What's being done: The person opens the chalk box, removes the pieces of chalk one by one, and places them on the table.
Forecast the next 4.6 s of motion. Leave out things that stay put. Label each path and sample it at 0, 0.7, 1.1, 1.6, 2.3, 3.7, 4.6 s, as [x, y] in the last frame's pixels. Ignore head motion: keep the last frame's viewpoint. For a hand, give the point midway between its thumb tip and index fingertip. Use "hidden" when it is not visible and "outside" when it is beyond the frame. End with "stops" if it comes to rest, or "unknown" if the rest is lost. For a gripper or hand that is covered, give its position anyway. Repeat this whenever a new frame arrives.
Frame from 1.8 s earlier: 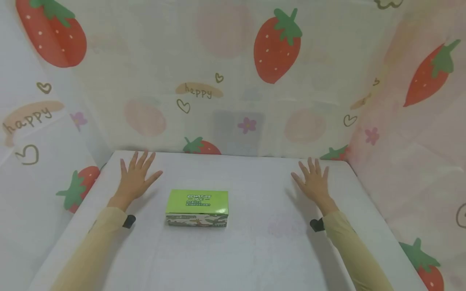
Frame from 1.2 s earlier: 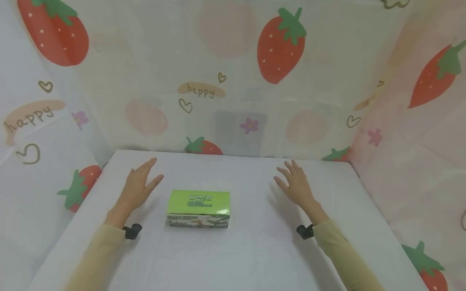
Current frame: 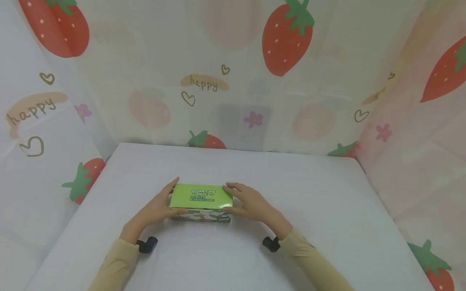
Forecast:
right hand: [221, 195] [220, 195] [220, 193] [220, 192] [221, 189] [231, 175] [228, 180]

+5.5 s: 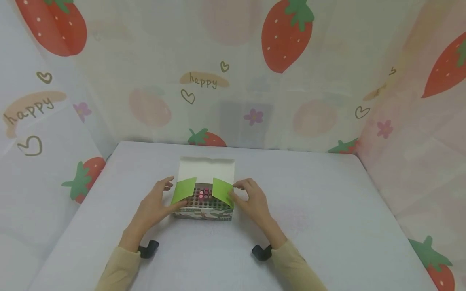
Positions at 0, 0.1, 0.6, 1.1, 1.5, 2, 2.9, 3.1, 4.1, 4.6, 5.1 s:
left hand: [181, 187] [181, 189] [177, 192] [173, 192] [171, 195] [169, 195] [159, 188] [157, 182] [195, 185] [195, 187] [195, 189]
right hand: [228, 186] [227, 191] [223, 197] [228, 192] [239, 198] [242, 199] [248, 191] [249, 185] [219, 187] [215, 190] [215, 190]

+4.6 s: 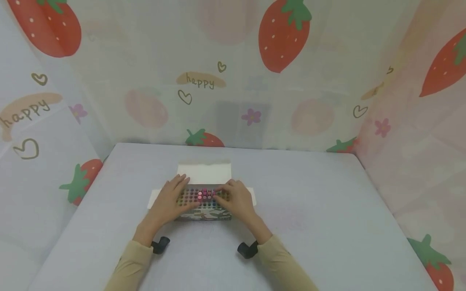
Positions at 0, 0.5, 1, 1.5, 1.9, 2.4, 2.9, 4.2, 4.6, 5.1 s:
magenta chalk stick: [214, 196] [214, 196] [215, 195] [216, 192] [226, 183] [249, 181] [267, 188] [266, 212] stops
right hand: [214, 191] [213, 191] [215, 188] [216, 183] [229, 175] [251, 169] [267, 175] [262, 197] [262, 199] [260, 185]

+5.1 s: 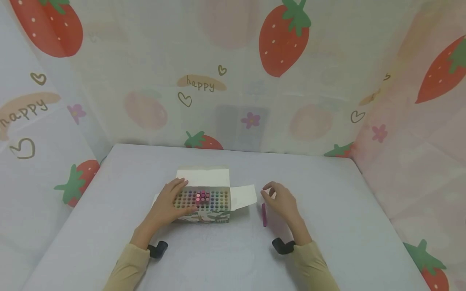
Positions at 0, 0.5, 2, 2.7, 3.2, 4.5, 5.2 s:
purple chalk stick: hidden hidden [198, 192] [198, 192] [199, 186] [238, 185] [262, 190]
right hand: [258, 188] [248, 180] [199, 187] [197, 186] [198, 177] [239, 171] [262, 176]

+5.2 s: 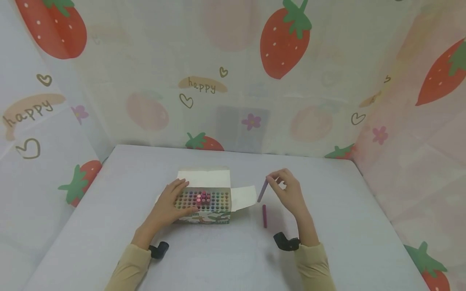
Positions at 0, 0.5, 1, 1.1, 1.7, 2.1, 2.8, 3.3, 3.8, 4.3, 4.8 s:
purple chalk stick: [263, 191] [275, 201] [275, 212] [274, 214] [270, 217] stops
right hand: [263, 177] [273, 186] [273, 195] [272, 196] [266, 200] [265, 200] [262, 193] [254, 179] [242, 174] [220, 181] [204, 191]

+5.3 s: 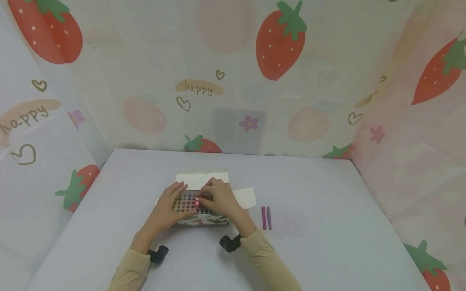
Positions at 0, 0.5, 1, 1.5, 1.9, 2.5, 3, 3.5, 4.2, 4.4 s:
light pink chalk stick: [197, 199] [197, 199] [197, 197] [198, 194] [207, 189] [230, 184] [250, 185] [267, 188] [276, 206] [276, 211]
right hand: [198, 194] [197, 194] [198, 190] [199, 184] [209, 178] [231, 173] [250, 175] [267, 178] [275, 191] [274, 196]

